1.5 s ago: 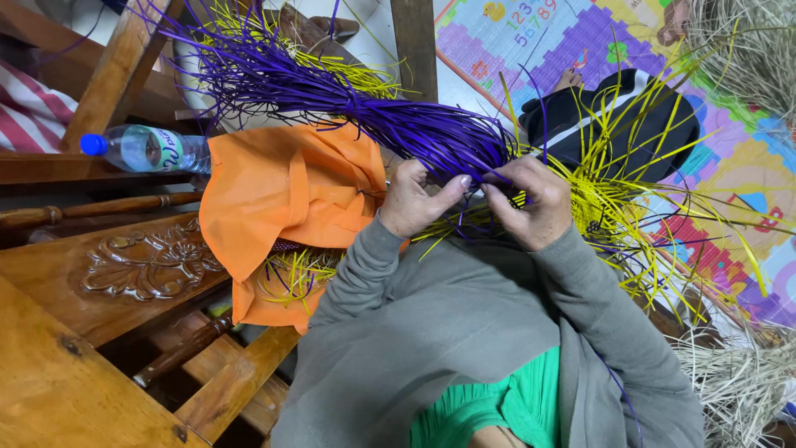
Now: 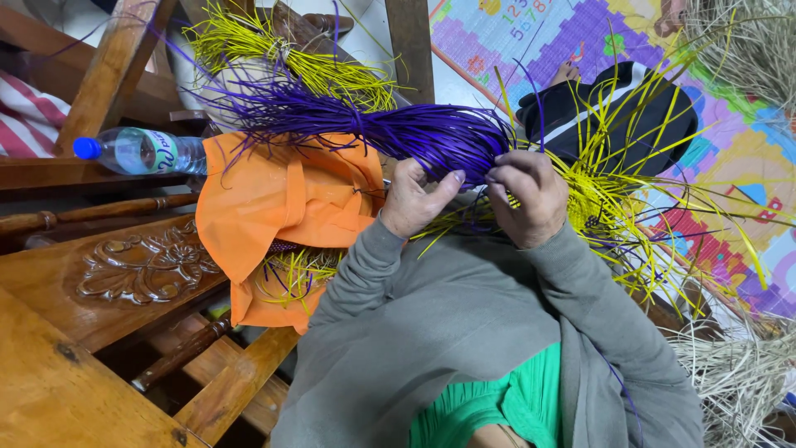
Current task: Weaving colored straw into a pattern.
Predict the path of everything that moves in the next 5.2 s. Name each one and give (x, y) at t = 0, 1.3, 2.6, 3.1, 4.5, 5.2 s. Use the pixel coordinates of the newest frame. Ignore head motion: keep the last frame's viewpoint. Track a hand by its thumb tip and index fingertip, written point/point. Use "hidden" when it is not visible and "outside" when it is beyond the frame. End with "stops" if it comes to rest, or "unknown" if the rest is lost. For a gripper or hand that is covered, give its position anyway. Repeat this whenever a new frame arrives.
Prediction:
bundle of purple straw: (363, 124) (376, 125) (375, 130) (359, 128) (405, 160) (405, 160)
right hand: (492, 182)/(496, 171) (497, 189)/(493, 176) (494, 181)/(496, 169) (492, 196)/(484, 193) (741, 346)/(766, 355) outside

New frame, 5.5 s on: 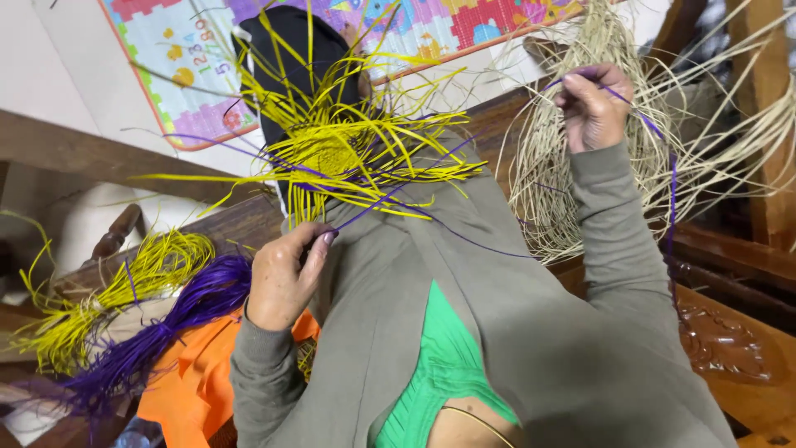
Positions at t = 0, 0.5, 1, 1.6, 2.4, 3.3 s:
single purple straw strand: (550, 85) (390, 184) (399, 161) (399, 156) (369, 184) (361, 124)
flat wooden scraper: hidden hidden hidden (555, 197) (377, 195) (348, 95)
left hand: (327, 239)/(327, 232) (338, 231)/(344, 215) (339, 216)/(345, 209) (360, 185)/(359, 176) (373, 201)/(366, 191) (338, 173)/(329, 176)
right hand: (572, 78)/(582, 72) (490, 190)/(491, 182) (480, 198)/(480, 182) (512, 216)/(459, 195) (363, 205)/(385, 179) (333, 106)/(356, 96)

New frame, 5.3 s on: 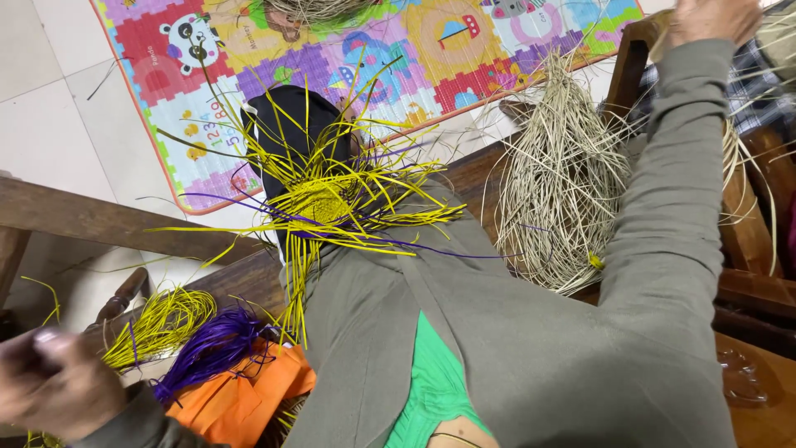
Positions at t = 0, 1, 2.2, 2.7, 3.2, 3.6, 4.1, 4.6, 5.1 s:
single purple straw strand: hidden (348, 207) (325, 197) (281, 226) (309, 221) (351, 213) (350, 217) (342, 218) (352, 200)
flat wooden scraper: hidden (349, 186) (469, 12) (504, 13) (525, 25) (434, 226) (379, 192) (362, 234) (375, 170)
left hand: (73, 348)/(77, 346) (353, 220)/(346, 210) (177, 365)/(207, 366) unknown

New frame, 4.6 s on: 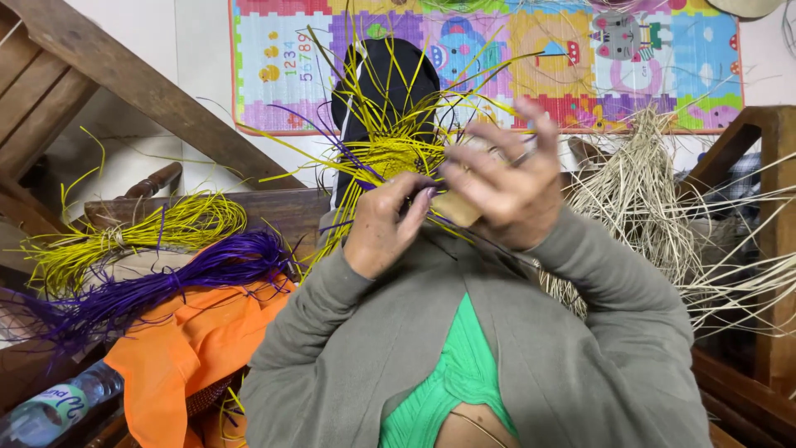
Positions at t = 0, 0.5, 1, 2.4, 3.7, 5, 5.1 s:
single purple straw strand: (438, 182) (445, 170) (440, 149) (365, 137) (381, 110) (365, 141) (365, 144)
flat wooden scraper: (463, 203) (482, 149) (514, 234) hidden hidden hidden hidden
yellow and purple woven straw piece: (394, 162) (394, 162) (394, 162) (394, 162) (394, 162) (385, 137) (385, 138)
left hand: (428, 195)/(427, 183) (429, 198)/(427, 197) (402, 188)/(405, 195) (364, 180)/(358, 173) (303, 175)/(305, 170) (351, 156)/(348, 152) (359, 160)/(353, 156)
right hand: (442, 186)/(453, 165) (452, 127)/(480, 127) (489, 175)/(493, 157) (529, 220)/(544, 215) unknown

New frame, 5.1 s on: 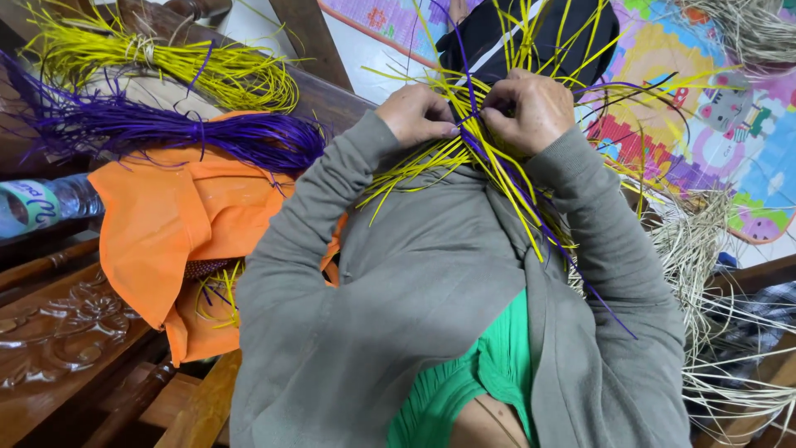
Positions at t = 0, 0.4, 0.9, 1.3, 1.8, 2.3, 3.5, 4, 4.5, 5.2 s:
single purple straw strand: (470, 121) (451, 125) (450, 126) (458, 124) (455, 124) (453, 127) (456, 124) (472, 119) (467, 123) (470, 130)
left hand: (453, 132)/(446, 123) (407, 150)/(400, 145) (390, 161)/(384, 157) (432, 143)/(426, 145) (429, 143)/(421, 147) (427, 145)/(420, 149) (436, 139)/(432, 139) (464, 122)/(461, 125) (460, 121)/(461, 124) (459, 129)/(463, 124)
right hand: (488, 115)/(493, 107) (484, 111)/(489, 106) (485, 114)/(487, 107) (483, 115)/(489, 107) (481, 114)/(487, 106) (479, 116)/(487, 104) (481, 113)/(489, 105) (483, 117)/(489, 110) (478, 133)/(472, 121) (476, 144)/(491, 142)

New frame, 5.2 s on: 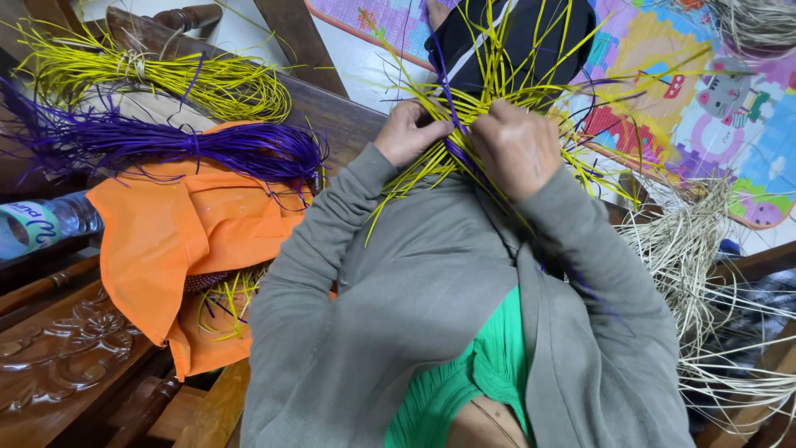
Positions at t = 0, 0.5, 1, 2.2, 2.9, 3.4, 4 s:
single purple straw strand: (460, 127) (462, 137) (452, 121) (469, 144) (458, 131) stops
right hand: (467, 141)/(482, 138) (484, 191)/(490, 189) (443, 153)/(432, 142) (594, 181)/(584, 174) (468, 133)/(468, 119) stops

